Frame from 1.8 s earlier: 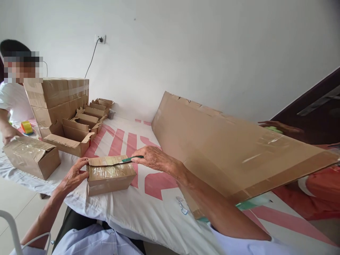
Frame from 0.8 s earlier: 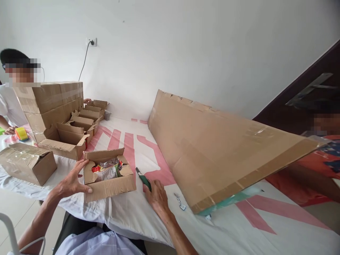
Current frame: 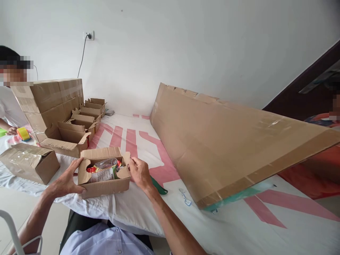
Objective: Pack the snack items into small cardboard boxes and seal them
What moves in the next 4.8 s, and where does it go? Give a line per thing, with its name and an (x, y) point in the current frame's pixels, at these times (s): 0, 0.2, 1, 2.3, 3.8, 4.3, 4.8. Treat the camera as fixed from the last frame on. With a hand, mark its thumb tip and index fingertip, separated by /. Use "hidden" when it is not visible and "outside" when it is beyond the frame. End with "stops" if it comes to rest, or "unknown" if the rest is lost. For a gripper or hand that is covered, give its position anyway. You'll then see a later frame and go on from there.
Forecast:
red rice cracker bag: (104, 170) (104, 170) (104, 170) (111, 166) (99, 150) hidden (114, 155)
left hand: (85, 189)/(85, 156) (90, 183)/(87, 157) (74, 174)/(76, 159) (94, 162)/(94, 164) (81, 150)/(79, 150) (111, 178)/(117, 174) unknown
right hand: (127, 159)/(126, 165) (130, 161)/(130, 162) (114, 169)/(115, 172) (123, 172)/(124, 160) (131, 161)/(128, 165) (120, 158)/(112, 146) (124, 150)/(116, 148)

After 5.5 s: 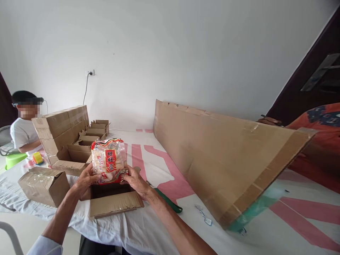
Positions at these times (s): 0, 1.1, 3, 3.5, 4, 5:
red rice cracker bag: (109, 161) (110, 162) (160, 150) (168, 149) (168, 148) (109, 146)
open empty cardboard box: (73, 159) (73, 159) (77, 160) (86, 153) (93, 144) (91, 143)
left hand: (103, 175)/(103, 162) (102, 174)/(103, 163) (85, 172)/(77, 168) (91, 165)/(84, 164) (98, 154)/(89, 151) (92, 161)/(88, 160)
right hand: (118, 175)/(117, 169) (120, 176)/(117, 169) (159, 167)/(162, 169) (166, 165)/(168, 166) (168, 164)/(170, 167) (122, 149)/(124, 150)

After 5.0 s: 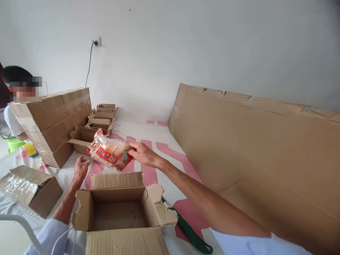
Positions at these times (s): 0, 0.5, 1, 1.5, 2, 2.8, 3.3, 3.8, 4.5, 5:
small cardboard box: (121, 214) (121, 214) (121, 214) (121, 214) (112, 206) (77, 164) (73, 166) (69, 169) stops
red rice cracker bag: (110, 152) (82, 157) (95, 157) stops
small taped cardboard box: (31, 190) (31, 190) (31, 190) (31, 190) (31, 190) (31, 190) (31, 190) (50, 201) (83, 219) (114, 222)
left hand: (89, 160)/(84, 157) (83, 172)/(75, 164) (76, 179)/(73, 169) (74, 196)/(74, 184) (95, 226)/(100, 226) (64, 170)/(67, 164) (58, 173)/(63, 161) unknown
right hand: (129, 153)/(131, 155) (93, 153)/(91, 155) (115, 169)/(114, 162) (143, 180)/(142, 172) (149, 188)/(141, 185) (141, 204)/(138, 206) (140, 205)/(138, 206) (141, 206)/(138, 206) (130, 212)/(127, 207) (146, 217)/(138, 210)

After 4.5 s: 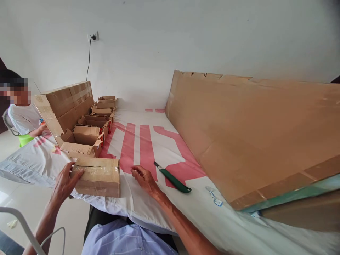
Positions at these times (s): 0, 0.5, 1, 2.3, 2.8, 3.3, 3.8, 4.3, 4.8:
green utility knife: (174, 179) (174, 179) (174, 179) (170, 174) (153, 167) (136, 163) (127, 166) (125, 167) (122, 165)
small taped cardboard box: (97, 177) (120, 177) (119, 176) (119, 176) (120, 179) stops
left hand: (82, 169)/(77, 164) (96, 167)/(100, 166) (99, 166)/(101, 164) (97, 163)/(101, 163) (100, 163)/(103, 169) (101, 166)/(104, 167) (98, 170)/(104, 166) stops
right hand: (132, 169)/(130, 169) (143, 170)/(138, 170) (142, 171)/(137, 172) (173, 178)/(172, 179) (157, 169)/(152, 175) (143, 167)/(140, 171) (135, 167)/(131, 169) (130, 167)/(128, 170) (128, 166)/(127, 171)

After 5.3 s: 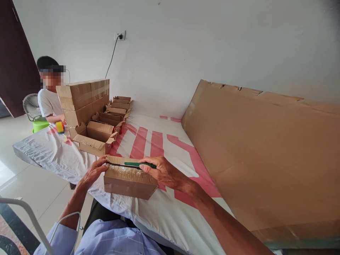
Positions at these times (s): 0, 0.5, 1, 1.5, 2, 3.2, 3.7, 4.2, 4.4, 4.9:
green utility knife: (134, 164) (127, 164) (125, 164) (128, 163) (130, 162) (144, 159) (172, 158) (194, 157) (182, 176) (168, 181)
right hand: (140, 165)/(135, 168) (133, 164)/(130, 167) (132, 163)/(134, 171) (138, 160)/(146, 170) (139, 161)/(145, 170) (148, 159)/(155, 168) unknown

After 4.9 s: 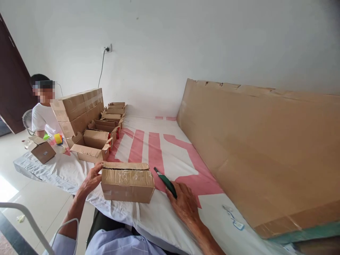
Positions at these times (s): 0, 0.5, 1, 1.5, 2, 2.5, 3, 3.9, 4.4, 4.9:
green utility knife: (167, 183) (171, 194) stops
green and white milk carton: hidden hidden hidden (125, 184) (125, 184) (125, 184) (123, 185) (130, 166) (128, 167) (123, 164)
left hand: (111, 175)/(112, 169) (110, 176)/(112, 170) (110, 181)/(111, 164) (110, 199)/(109, 160) (108, 192)/(110, 160) (107, 200)/(106, 162) (112, 206)/(107, 163) (114, 195)/(110, 161) (113, 172)/(111, 159) (125, 170)/(126, 155)
right hand: (169, 188)/(168, 183) (157, 182)/(150, 174) (153, 179)/(148, 168) (142, 191)/(143, 163) (143, 189)/(140, 163) (144, 192)/(141, 173) (133, 186)/(130, 185) (135, 173)/(131, 165) (131, 167)/(126, 170) (124, 168)/(119, 166)

